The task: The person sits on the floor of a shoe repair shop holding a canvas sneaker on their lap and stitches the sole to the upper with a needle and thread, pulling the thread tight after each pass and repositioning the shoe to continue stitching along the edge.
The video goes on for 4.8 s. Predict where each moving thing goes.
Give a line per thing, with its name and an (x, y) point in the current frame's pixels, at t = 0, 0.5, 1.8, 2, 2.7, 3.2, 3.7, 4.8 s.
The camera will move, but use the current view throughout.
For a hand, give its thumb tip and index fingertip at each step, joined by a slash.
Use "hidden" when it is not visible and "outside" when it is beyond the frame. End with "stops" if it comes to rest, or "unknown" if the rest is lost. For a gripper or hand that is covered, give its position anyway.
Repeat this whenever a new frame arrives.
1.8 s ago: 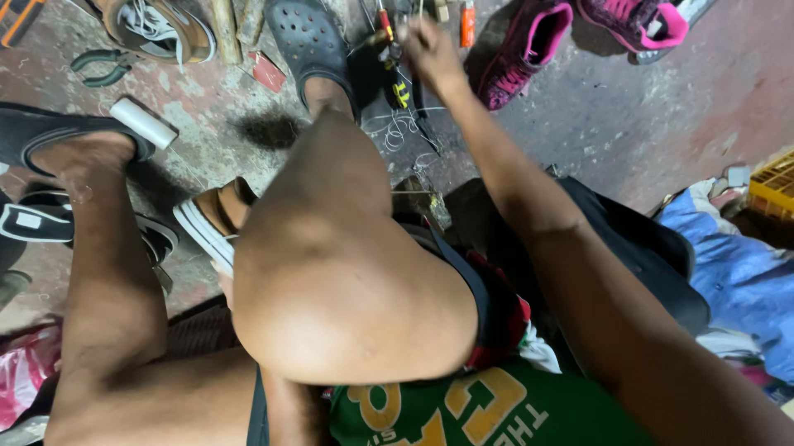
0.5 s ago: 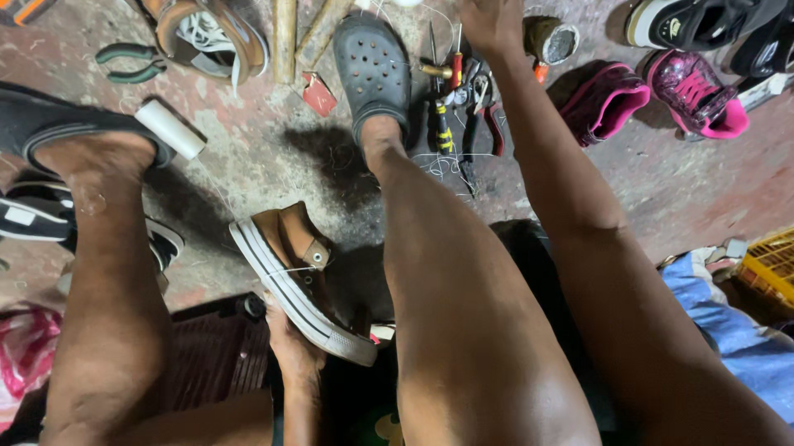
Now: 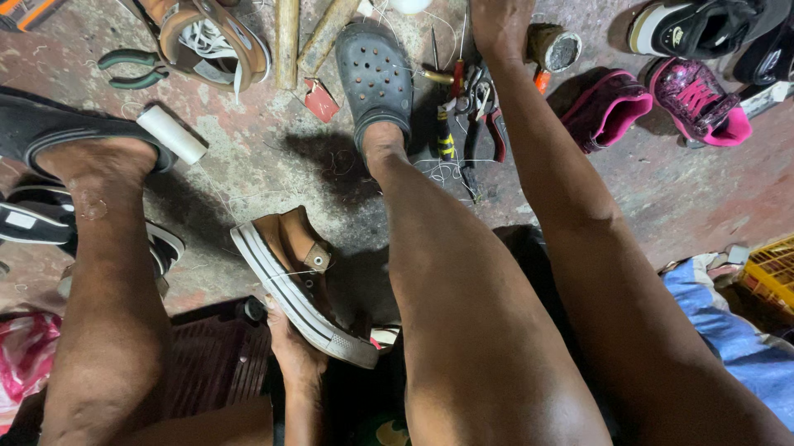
white stitching thread: (293, 274) (297, 272) (306, 266) (305, 268) (306, 272) (302, 269) (300, 264) (302, 255)
left hand: outside/(54, 17) (6, 78)/(57, 10) (20, 95)/(69, 26) (8, 105)/(69, 37) (54, 91)/(106, 36) (14, 83)/(57, 7) (13, 108)/(59, 46) (277, 281)/(299, 264)

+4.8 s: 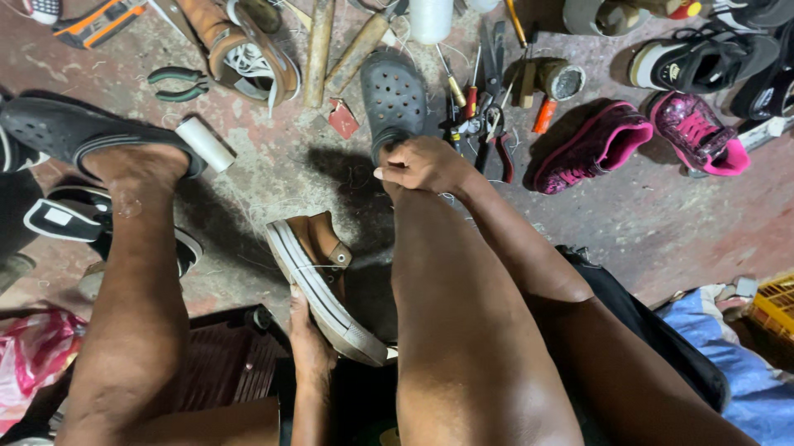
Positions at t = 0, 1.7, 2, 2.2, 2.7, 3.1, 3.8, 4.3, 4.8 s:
brown canvas sneaker with white sole: (323, 285) (306, 289) (272, 307) (240, 352) outside outside outside outside outside
wooden-handled stitching awl: hidden hidden hidden (366, 132) (522, 335) outside outside outside outside
white stitching thread: (315, 265) (304, 269) (295, 339) (288, 400) outside outside outside outside outside
left hand: (291, 289)/(312, 274) (283, 296)/(289, 272) (260, 320)/(252, 292) (241, 367)/(212, 337) outside outside outside outside outside

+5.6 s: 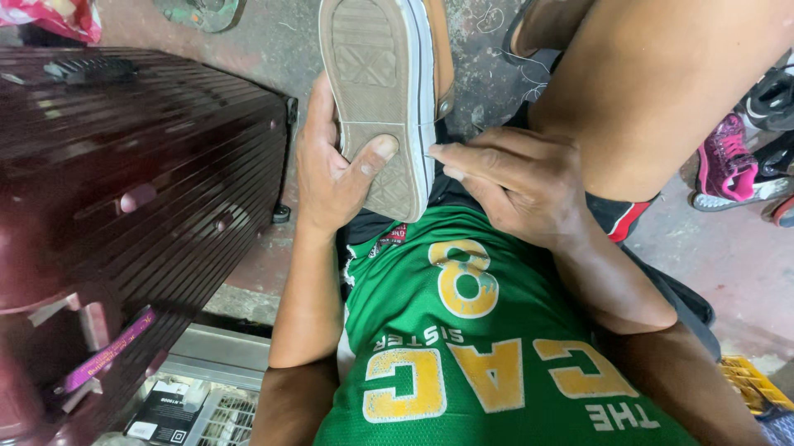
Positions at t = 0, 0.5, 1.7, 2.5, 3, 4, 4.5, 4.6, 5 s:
brown canvas sneaker with white sole: (381, 102) (398, 83) (395, 74) (389, 84) (385, 86) (416, 131) stops
wooden-handled stitching awl: (484, 171) (499, 156) (514, 161) (487, 152) (485, 152) (484, 170) (466, 168) stops
white stitching thread: (382, 123) (396, 102) (394, 90) (388, 98) (385, 99) (410, 141) stops
left hand: (392, 145)/(346, 68) (411, 121)/(362, 46) (399, 106)/(376, 47) (395, 114)/(369, 51) (401, 120)/(358, 55) (416, 157)/(391, 101) (415, 149)/(399, 98) (416, 150)/(401, 100) (416, 147)/(396, 95)
right hand: (451, 168)/(440, 146) (462, 148)/(454, 127) (474, 161)/(479, 141) (466, 146)/(444, 121) (464, 143)/(444, 122) (453, 166)/(452, 164) (427, 195)/(454, 173) stops

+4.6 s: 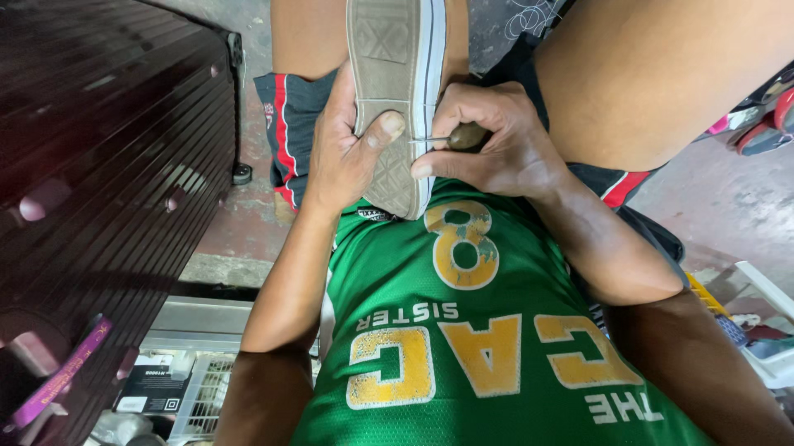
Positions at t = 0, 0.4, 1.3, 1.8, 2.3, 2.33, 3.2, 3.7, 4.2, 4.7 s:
brown canvas sneaker with white sole: (397, 97) (396, 93) (356, 82) (362, 89) (360, 86) (362, 87) (394, 98) (397, 95) (404, 97) (378, 91)
wooden-handled stitching awl: (462, 138) (462, 135) (490, 128) (491, 145) (491, 151) (491, 151) (484, 134) (477, 135) (473, 138) (489, 134)
white stitching thread: (390, 100) (388, 97) (361, 96) (366, 106) (365, 107) (366, 107) (389, 119) (389, 101) (397, 106) (377, 100)
left hand: (401, 119)/(376, 49) (401, 114)/(371, 43) (384, 116)/(300, 44) (385, 125)/(327, 50) (383, 134)/(325, 56) unknown
right hand: (416, 169)/(448, 145) (417, 169)/(445, 143) (450, 124)/(432, 105) (455, 139)/(429, 121) (454, 142)/(429, 121) (454, 142)/(428, 121) (447, 147)/(454, 146) (432, 152)/(458, 136) (426, 158)/(468, 148) (448, 140)/(461, 130)

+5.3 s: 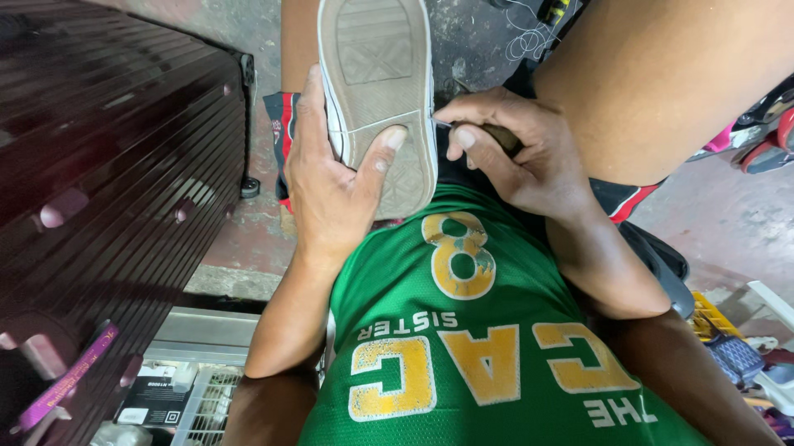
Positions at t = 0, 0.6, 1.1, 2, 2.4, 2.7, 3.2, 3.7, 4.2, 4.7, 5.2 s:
brown canvas sneaker with white sole: (377, 102) (378, 104) (382, 106) (404, 113) (412, 112) (417, 114) (389, 102) (383, 102) (397, 99) (394, 90) (405, 100)
wooden-handled stitching awl: (494, 136) (495, 153) (498, 156) (488, 144) (480, 142) (480, 145) (491, 138) (494, 122) (492, 119) (518, 101) (567, 92)
white stitching thread: (382, 119) (380, 124) (383, 127) (397, 122) (405, 121) (409, 122) (391, 113) (389, 120) (409, 116) (442, 97) (460, 99)
left hand: (395, 136)/(314, 71) (392, 142)/(352, 76) (392, 145)/(358, 79) (412, 139)/(388, 79) (414, 138)/(388, 71) (418, 139)/(395, 73) (400, 128)/(357, 64) (402, 136)/(323, 72) (417, 135)/(328, 67) (414, 126)/(327, 56) (420, 127)/(349, 57)
right hand: (460, 134)/(444, 116) (460, 149)/(439, 132) (464, 149)/(447, 135) (450, 141)/(461, 139) (431, 167)/(470, 144) (431, 168)/(472, 153) (451, 151)/(472, 134) (453, 120)/(454, 100) (458, 105)/(468, 104) (482, 85)/(494, 81) (551, 56)/(537, 76)

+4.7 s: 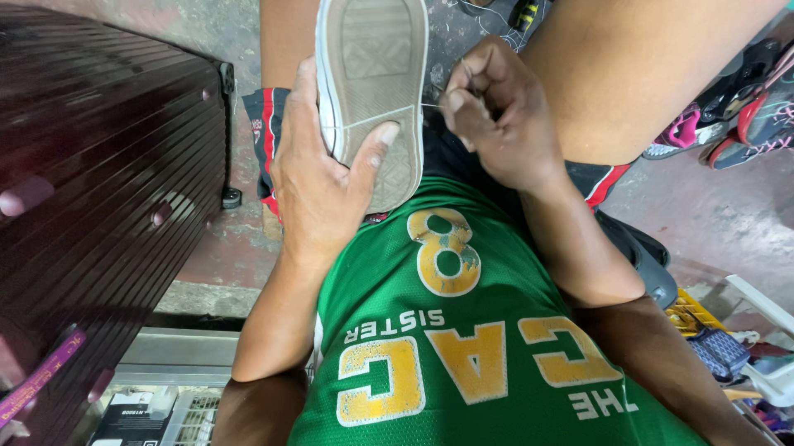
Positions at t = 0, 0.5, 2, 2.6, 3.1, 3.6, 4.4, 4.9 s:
brown canvas sneaker with white sole: (370, 99) (380, 109) (408, 107) (377, 84) (363, 70) (357, 68) (363, 84) (322, 24)
wooden-handled stitching awl: (486, 109) (529, 99) (484, 33) (480, 20) (493, 65) (477, 41) (540, 94) (468, 163)
white stitching thread: (416, 107) (432, 107) (391, 114) (385, 90) (396, 67) (385, 63) (423, 19) outside
left hand: (389, 133)/(305, 68) (395, 134)/(326, 69) (376, 143)/(343, 107) (357, 109)/(344, 98) (371, 89)/(317, 107) (366, 80)/(305, 89) (315, 61)/outside (266, 47)/outside
right hand: (453, 95)/(463, 90) (513, 67)/(502, 85) (425, 27)/(468, 51) outside/(444, 25) (479, 19)/(492, 38) (442, 9)/(465, 29) (557, 17)/(548, 16) (416, 173)/(415, 128)

